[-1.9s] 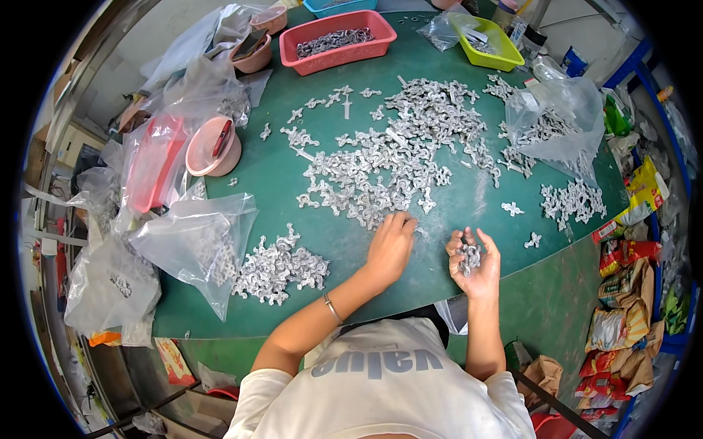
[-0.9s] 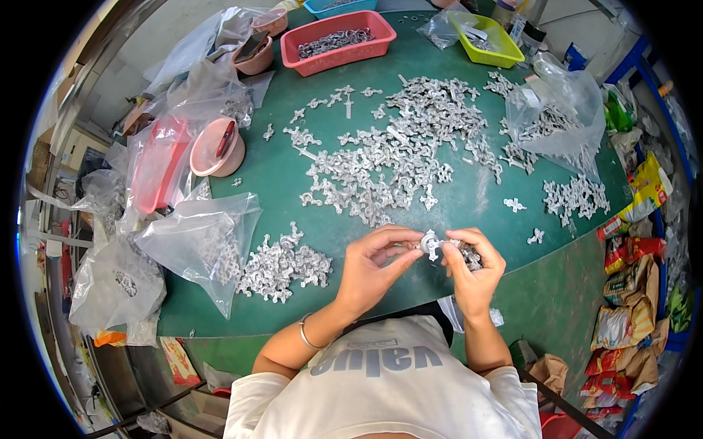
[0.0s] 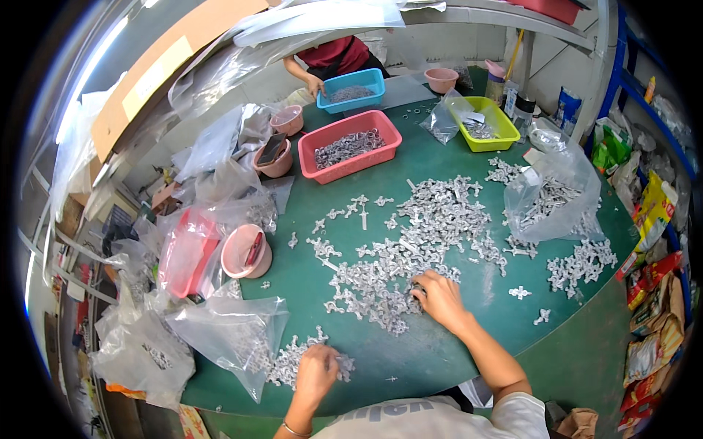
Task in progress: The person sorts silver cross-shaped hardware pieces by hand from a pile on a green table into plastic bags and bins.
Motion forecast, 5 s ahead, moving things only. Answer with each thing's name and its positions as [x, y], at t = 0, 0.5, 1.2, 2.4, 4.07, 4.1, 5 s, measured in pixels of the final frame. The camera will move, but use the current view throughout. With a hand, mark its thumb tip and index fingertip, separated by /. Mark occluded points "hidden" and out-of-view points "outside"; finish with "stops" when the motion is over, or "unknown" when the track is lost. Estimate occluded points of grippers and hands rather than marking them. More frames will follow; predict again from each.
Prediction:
left hand: [332, 358]/[334, 355] [369, 316]/[369, 289] [390, 263]/[397, 244] [464, 185]/[473, 169] [430, 240]/[429, 225] [429, 242]/[427, 227] [421, 307]/[410, 286]
right hand: [414, 292]/[416, 282] [412, 293]/[415, 284] [446, 245]/[446, 244] [455, 240]/[456, 239] [450, 234]/[449, 225] [448, 233]/[448, 224] [435, 280]/[440, 295]

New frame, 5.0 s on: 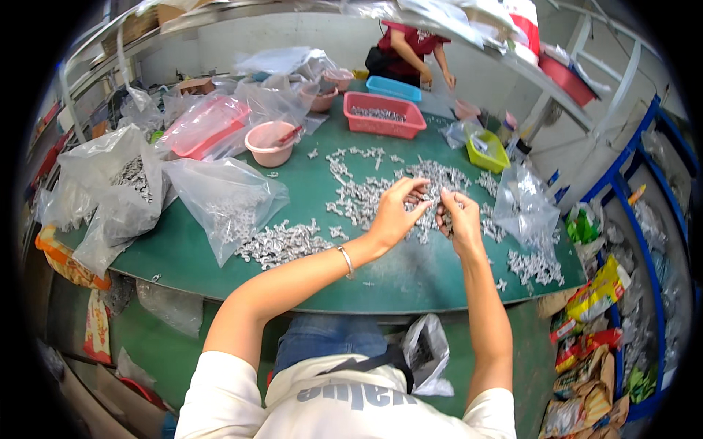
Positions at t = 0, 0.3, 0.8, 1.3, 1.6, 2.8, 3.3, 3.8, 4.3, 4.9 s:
handful of silver hardware pieces: [446, 223] [435, 243] [424, 253] [418, 262] [416, 268] [438, 275] [429, 273] [428, 262] [428, 269] [433, 269]
silver cross-shaped piece: [433, 198] [422, 224] [408, 238] [402, 244] [401, 249] hidden hidden hidden hidden hidden
silver cross-shaped piece: hidden hidden hidden hidden hidden hidden [398, 218] [404, 254] [411, 258] [414, 258]
left hand: [429, 205]/[429, 183] [417, 236]/[417, 211] [399, 245]/[400, 233] [392, 232]/[395, 248] [391, 236]/[394, 249] [405, 231]/[400, 224] [395, 217]/[395, 216] [401, 243]/[406, 243] [402, 263]/[407, 252] [403, 253]/[407, 266]
right hand: [444, 190]/[442, 206] [435, 209]/[432, 228] [422, 227]/[417, 247] [420, 232]/[412, 261] [417, 242]/[407, 265] [445, 261]/[438, 256] [428, 254]/[422, 251] [417, 250]/[412, 247] [427, 251]/[420, 256] [430, 260]/[427, 263]

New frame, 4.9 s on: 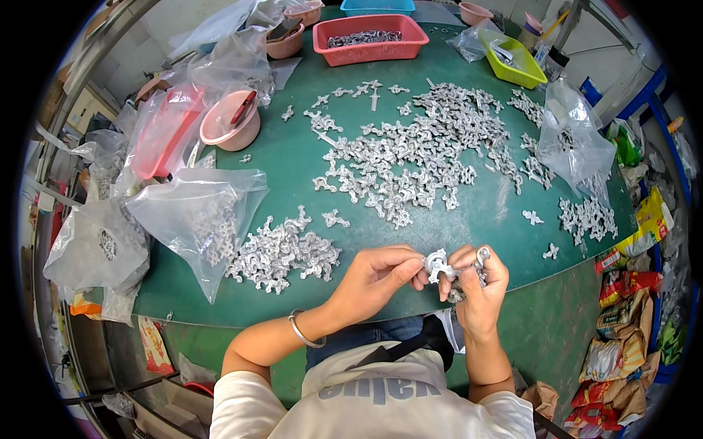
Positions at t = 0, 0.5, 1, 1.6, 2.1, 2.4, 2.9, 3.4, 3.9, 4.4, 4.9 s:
handful of silver hardware pieces: [466, 280] [454, 263] hidden hidden [454, 270] [450, 287] [444, 291] [448, 279] [452, 269] [446, 290] [470, 244]
silver cross-shaped piece: [437, 264] [381, 257] hidden hidden hidden hidden hidden hidden hidden hidden hidden
silver cross-shaped piece: hidden hidden hidden [437, 202] [425, 239] [419, 268] [417, 274] [330, 254] hidden hidden hidden
silver cross-shaped piece: hidden hidden hidden hidden hidden hidden hidden [434, 201] [415, 250] [413, 276] [334, 250]
left hand: [419, 264]/[428, 273] [384, 261]/[387, 250] [351, 244]/[347, 223] [336, 268]/[339, 247] [378, 273]/[381, 233] [392, 280]/[397, 256] [389, 284]/[392, 269] [323, 250]/[324, 243] [388, 268]/[393, 241] [387, 278]/[390, 271] [333, 253]/[324, 253]
right hand: [460, 268]/[457, 268] [431, 259]/[431, 257] [429, 205]/[431, 194] [442, 203]/[447, 198] [444, 243]/[438, 248] [438, 267]/[429, 270] [433, 269]/[423, 277] [437, 210]/[446, 206] [432, 247]/[427, 254] [424, 276]/[418, 282] [453, 210]/[464, 202]

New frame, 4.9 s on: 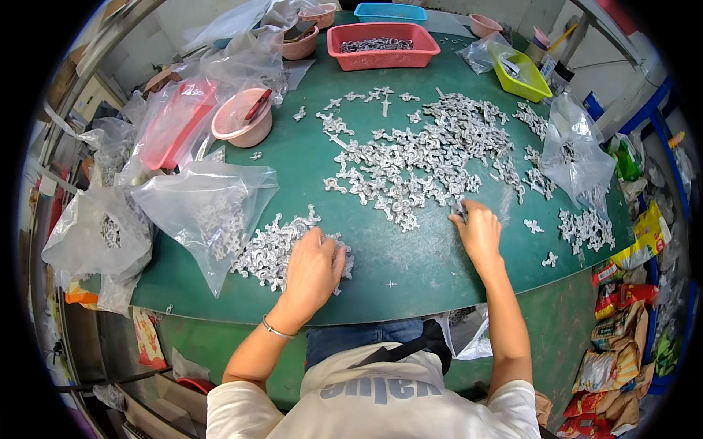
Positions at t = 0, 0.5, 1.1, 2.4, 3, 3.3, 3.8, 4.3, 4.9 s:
handful of silver hardware pieces: [474, 249] [487, 221] [460, 290] [464, 296] stops
silver cross-shaped piece: [458, 207] [473, 208] [430, 271] [439, 299] [441, 300] [440, 301] [441, 301] [445, 308] [438, 302]
left hand: [341, 253]/[332, 253] [354, 254]/[351, 233] [405, 278]/[410, 257] [423, 329]/[420, 313] [422, 328]/[419, 313] [426, 331]/[422, 315] [432, 335]/[428, 320] [433, 338]/[429, 325] [413, 314]/[410, 308]
right hand: [457, 216]/[468, 210] [481, 211]/[484, 214] [447, 268]/[438, 273] [448, 279]/[444, 291] [450, 280]/[446, 293] [447, 281]/[444, 292] [446, 276]/[447, 295] [450, 283]/[446, 300] [451, 281]/[448, 297]

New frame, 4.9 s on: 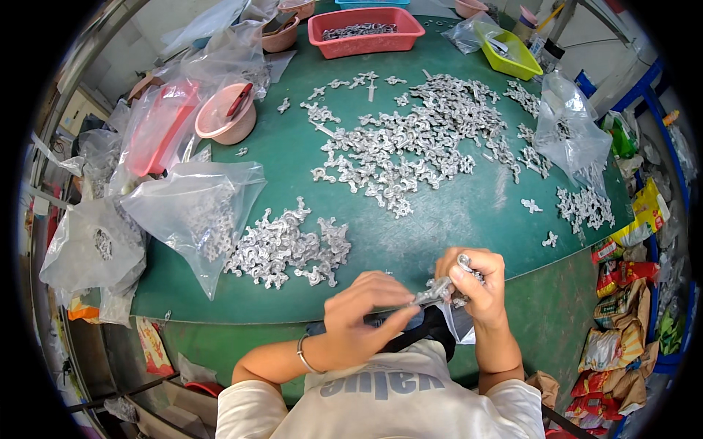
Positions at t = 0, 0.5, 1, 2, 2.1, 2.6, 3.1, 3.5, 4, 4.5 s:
handful of silver hardware pieces: [464, 283] [464, 277] [465, 273] [461, 278] [462, 279] [465, 273] [470, 275] [455, 268] [439, 188] [456, 256]
silver cross-shaped piece: [437, 291] [436, 279] [432, 277] [440, 286] [442, 288] [450, 304] [452, 307] [434, 292] hidden hidden
left hand: [411, 304]/[407, 299] [403, 289]/[410, 292] [405, 288]/[413, 294] [422, 310]/[433, 315] [423, 315]/[436, 319] [442, 342]/[456, 334] [442, 343]/[455, 334] [429, 310]/[438, 315] [291, 250]/[297, 230] [372, 268]/[375, 233]
right hand: [449, 268]/[448, 284] [449, 264]/[449, 279] [442, 266]/[443, 263] [450, 254]/[441, 272] [449, 256]/[441, 275] [453, 269]/[446, 289] [453, 275]/[449, 293] [433, 261]/[431, 273] [433, 193]/[443, 181] [442, 229]/[436, 246]

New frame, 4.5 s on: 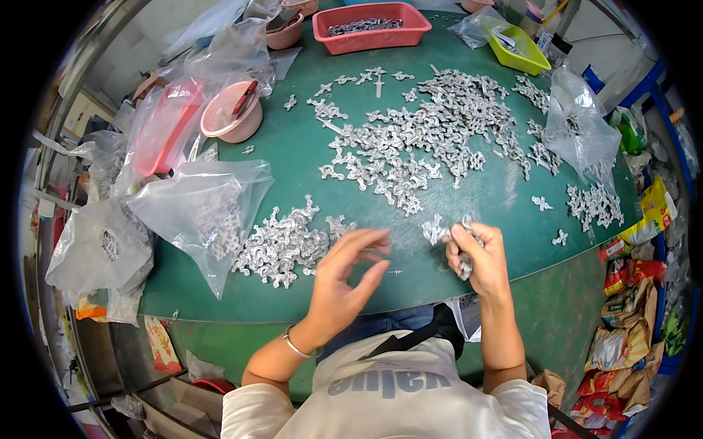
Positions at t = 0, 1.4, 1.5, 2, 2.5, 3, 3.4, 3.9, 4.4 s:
handful of silver hardware pieces: [467, 255] [468, 305] [467, 305] [471, 306] [466, 314] [470, 308] [476, 305] [479, 295] [480, 312]
silver cross-shaped piece: [435, 230] [423, 276] [423, 276] [428, 280] [429, 286] [429, 284] [433, 286] [436, 293] [436, 301]
left hand: [383, 267]/[386, 232] [406, 283]/[410, 257] [405, 284]/[413, 257] [411, 292]/[419, 267] [416, 292]/[419, 277] [411, 287]/[421, 274] [412, 291]/[423, 275] [421, 308]/[429, 273] [421, 309]/[429, 282]
right hand: [453, 227]/[447, 244] [433, 291]/[441, 277] [435, 291]/[442, 277] [440, 292]/[446, 278] [433, 298]/[441, 288] [439, 297]/[446, 284] [444, 294]/[450, 281] [455, 292]/[447, 278] [451, 306]/[450, 290]

